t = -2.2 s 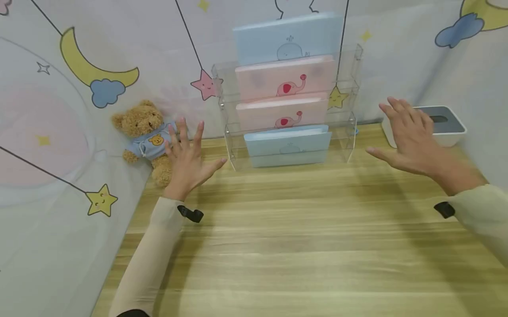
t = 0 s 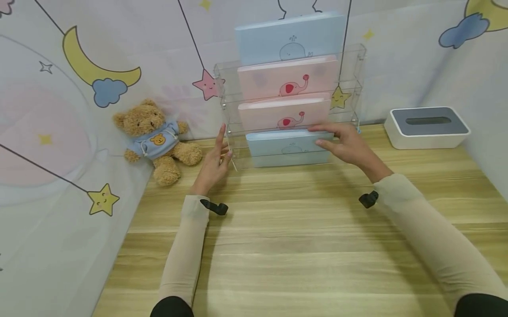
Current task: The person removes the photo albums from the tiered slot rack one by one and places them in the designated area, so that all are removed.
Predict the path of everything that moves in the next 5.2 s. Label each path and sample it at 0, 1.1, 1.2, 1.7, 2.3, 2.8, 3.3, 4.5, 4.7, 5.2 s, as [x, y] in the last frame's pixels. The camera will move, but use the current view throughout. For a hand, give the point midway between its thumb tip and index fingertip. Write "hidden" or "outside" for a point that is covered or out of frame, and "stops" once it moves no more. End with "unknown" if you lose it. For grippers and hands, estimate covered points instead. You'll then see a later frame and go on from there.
light blue whale photo album: [289, 148] [289, 148] [288, 148] [285, 138] [282, 132] [279, 152] [278, 171] [278, 186] stops
right hand: [307, 137] [305, 134] [305, 134] [306, 124] [308, 116] [303, 130] [300, 145] [292, 163] [291, 164] [286, 166]

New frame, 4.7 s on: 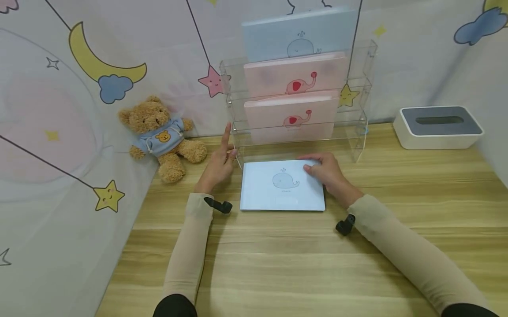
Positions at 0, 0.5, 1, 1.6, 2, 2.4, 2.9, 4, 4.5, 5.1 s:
right hand: [296, 164] [292, 165] [295, 165] [305, 160] [306, 151] [310, 137] [318, 118] [322, 99] [313, 99] [311, 104]

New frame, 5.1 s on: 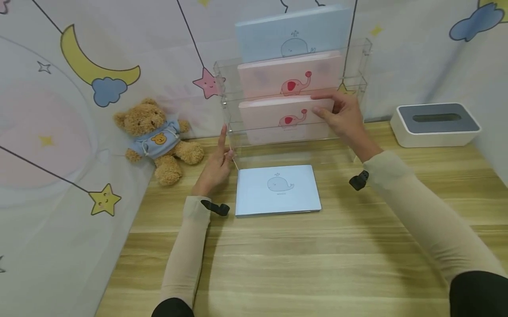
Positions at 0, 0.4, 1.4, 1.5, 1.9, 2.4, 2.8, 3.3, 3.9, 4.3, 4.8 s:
pink elephant photo album: [287, 120] [286, 120] [282, 114] [283, 112] [288, 103] [298, 98] [311, 109] [327, 124] [347, 139] [357, 149] [366, 165]
right hand: [306, 104] [306, 104] [304, 92] [305, 88] [313, 76] [327, 66] [342, 78] [358, 95] [378, 109] [389, 115] [391, 129]

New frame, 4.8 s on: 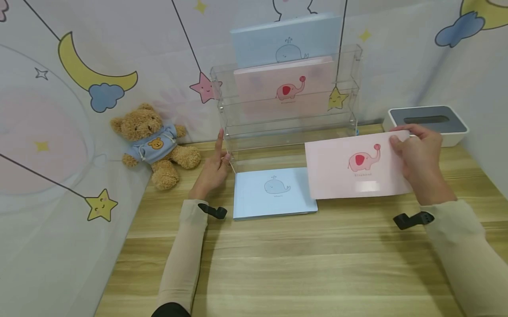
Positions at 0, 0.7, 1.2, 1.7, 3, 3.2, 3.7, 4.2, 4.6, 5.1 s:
pink elephant photo album: [360, 166] [364, 180] [362, 179] [360, 182] stops
right hand: [382, 130] [379, 145] [376, 152] [373, 153] [366, 131] [364, 123] [351, 104] [335, 91] [328, 82] [326, 75]

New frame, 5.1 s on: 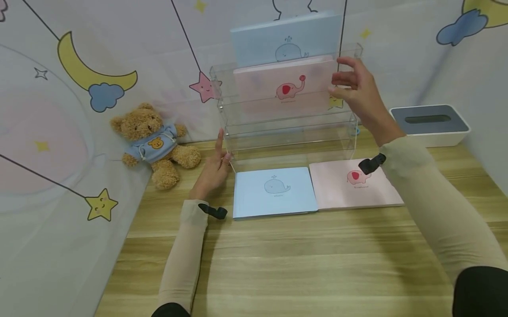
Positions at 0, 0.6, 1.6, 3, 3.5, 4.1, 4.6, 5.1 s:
pink elephant photo album: [284, 88] [284, 90] [285, 90] [282, 81] [281, 67] [281, 85] [284, 115] [283, 138]
right hand: [326, 74] [323, 64] [308, 69] [315, 53] [320, 37] [320, 56] [318, 88] [317, 111]

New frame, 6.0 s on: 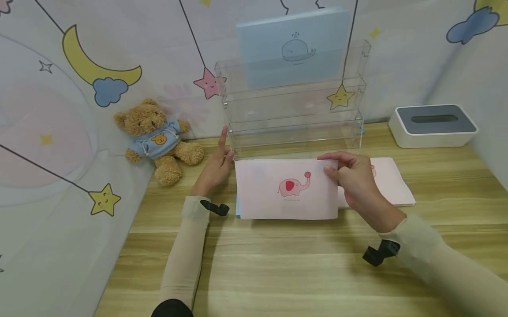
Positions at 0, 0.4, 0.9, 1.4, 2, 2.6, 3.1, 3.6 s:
pink elephant photo album: [287, 189] [288, 207] [286, 224] [285, 236] [284, 245] stops
right hand: [314, 162] [312, 178] [308, 192] [305, 202] [301, 211] [306, 208] [314, 199] [316, 161]

